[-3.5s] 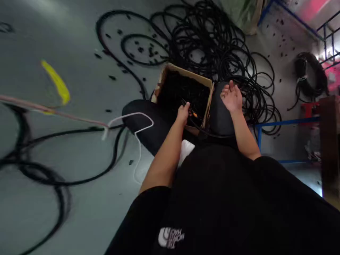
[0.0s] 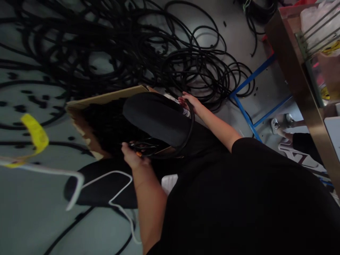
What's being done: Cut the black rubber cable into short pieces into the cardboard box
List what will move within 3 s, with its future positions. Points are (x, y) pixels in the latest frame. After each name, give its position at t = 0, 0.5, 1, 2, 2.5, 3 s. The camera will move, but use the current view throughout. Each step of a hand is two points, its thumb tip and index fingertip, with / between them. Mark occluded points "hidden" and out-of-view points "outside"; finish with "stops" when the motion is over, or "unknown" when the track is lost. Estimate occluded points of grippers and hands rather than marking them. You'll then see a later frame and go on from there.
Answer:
black rubber cable: (190, 131) (184, 138) (176, 147) (187, 132) (192, 124) (124, 98)
black rubber cable: hidden hidden hidden (195, 102) (195, 106) (218, 109)

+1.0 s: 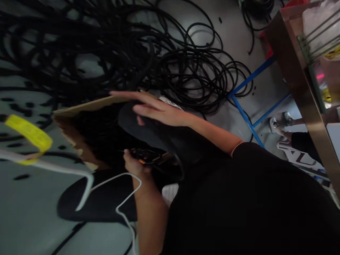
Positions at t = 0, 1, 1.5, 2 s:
black rubber cable: (175, 152) (186, 136) (191, 127) (117, 104)
black rubber cable: hidden (192, 103) (192, 108) (217, 112)
right hand: (120, 103)/(111, 96) (193, 107)/(193, 101) (192, 108)/(193, 108) (206, 109)/(204, 108)

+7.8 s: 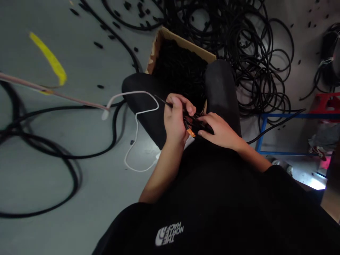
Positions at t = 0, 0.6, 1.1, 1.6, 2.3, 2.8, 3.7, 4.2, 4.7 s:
scissors with orange-marked black handles: (189, 123) (211, 108) (216, 116) (225, 114) (209, 82) (185, 57) (179, 64) stops
black rubber cable: (207, 129) (208, 127) (208, 129) (198, 131) (154, 94) (154, 96) (153, 99) (157, 95) (158, 97)
left hand: (167, 90)/(185, 104) (196, 119)/(191, 120) (206, 115)/(199, 106) (194, 121)/(192, 113) outside/(100, 15) unknown
right hand: (197, 132)/(195, 123) (208, 115)/(210, 107) (208, 121)/(216, 109) (216, 120)/(221, 104) (202, 93)/(202, 72) (179, 69)/(181, 53) (178, 73)/(183, 68) (179, 65)/(181, 52) (183, 70)/(174, 49)

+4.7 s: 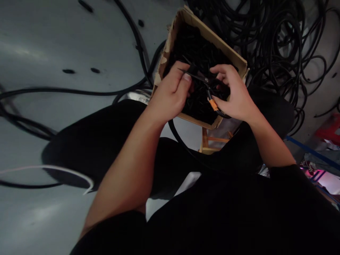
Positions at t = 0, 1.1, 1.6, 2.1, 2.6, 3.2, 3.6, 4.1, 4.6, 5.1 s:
scissors with orange-marked black handles: (208, 88) (208, 84) (207, 88) (212, 97) (215, 96) (214, 90) (214, 89) (217, 93) (222, 87) (212, 89)
black rubber cable: (177, 138) (193, 131) (188, 134) (179, 134) (176, 133) (175, 139) (168, 141) (164, 143) (172, 142) (171, 141)
left hand: (189, 75)/(194, 77) (197, 82)/(189, 73) (195, 87)/(186, 83) (197, 89)/(195, 96) (188, 81)/(179, 71) (206, 84)/(195, 80) (204, 83)/(195, 82) (202, 88)/(195, 92) (196, 87)/(199, 87) (200, 86)/(192, 80)
right hand: (209, 97)/(205, 71) (212, 99)/(205, 78) (211, 102)/(206, 86) (215, 108)/(210, 95) (213, 110)/(211, 90) (204, 98)/(209, 86) (206, 101)/(213, 89) (211, 108)/(216, 93) (211, 102)/(218, 89) (197, 101)/(208, 90)

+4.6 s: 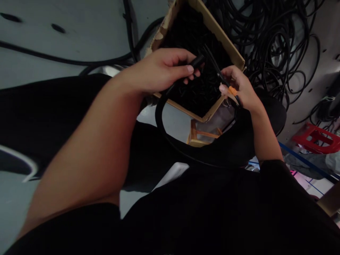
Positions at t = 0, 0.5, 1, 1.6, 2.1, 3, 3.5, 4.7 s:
scissors with orange-marked black handles: (222, 76) (212, 77) (213, 73) (216, 77) (218, 77) (214, 77) (218, 79) (212, 79)
black rubber cable: (160, 126) (160, 126) (164, 129) (165, 126) (165, 128) (166, 130) (165, 127) (167, 130)
left hand: (197, 70)/(198, 73) (200, 72)/(192, 64) (200, 70)/(196, 61) (198, 71)/(200, 72) (195, 71)/(191, 58) (202, 74)/(198, 68) (201, 72)/(200, 78) (202, 78)/(195, 70)
right hand: (211, 88)/(217, 79) (196, 85)/(207, 78) (199, 79)/(211, 76) (202, 87)/(214, 79) (204, 87)/(213, 76) (199, 83)/(213, 80) (204, 88)/(217, 81) (198, 88)/(210, 82)

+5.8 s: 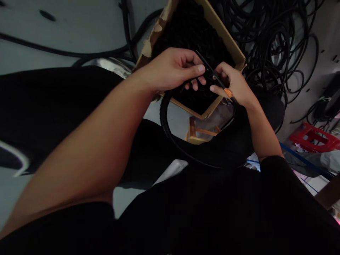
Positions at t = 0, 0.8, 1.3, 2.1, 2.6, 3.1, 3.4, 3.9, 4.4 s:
scissors with orange-marked black handles: (218, 79) (220, 72) (215, 72) (217, 75) (220, 77) (219, 74) (216, 72) (218, 70) (221, 74)
black rubber cable: (165, 127) (178, 124) (178, 124) (180, 123) (168, 125) (181, 122) (182, 122) (182, 123) (175, 122)
left hand: (208, 75)/(201, 75) (196, 61)/(189, 54) (198, 68)/(194, 59) (201, 69)/(200, 61) (202, 70)/(199, 70) (206, 69)/(196, 55) (205, 68)/(199, 61) (201, 64)/(198, 57) (201, 68)/(197, 66)
right hand: (202, 91)/(215, 80) (205, 80)/(211, 75) (199, 80)/(209, 76) (200, 82)/(211, 78) (205, 86)/(213, 80) (205, 82)/(212, 77) (202, 80)/(210, 76) (200, 75)/(213, 75) (205, 83)/(215, 79)

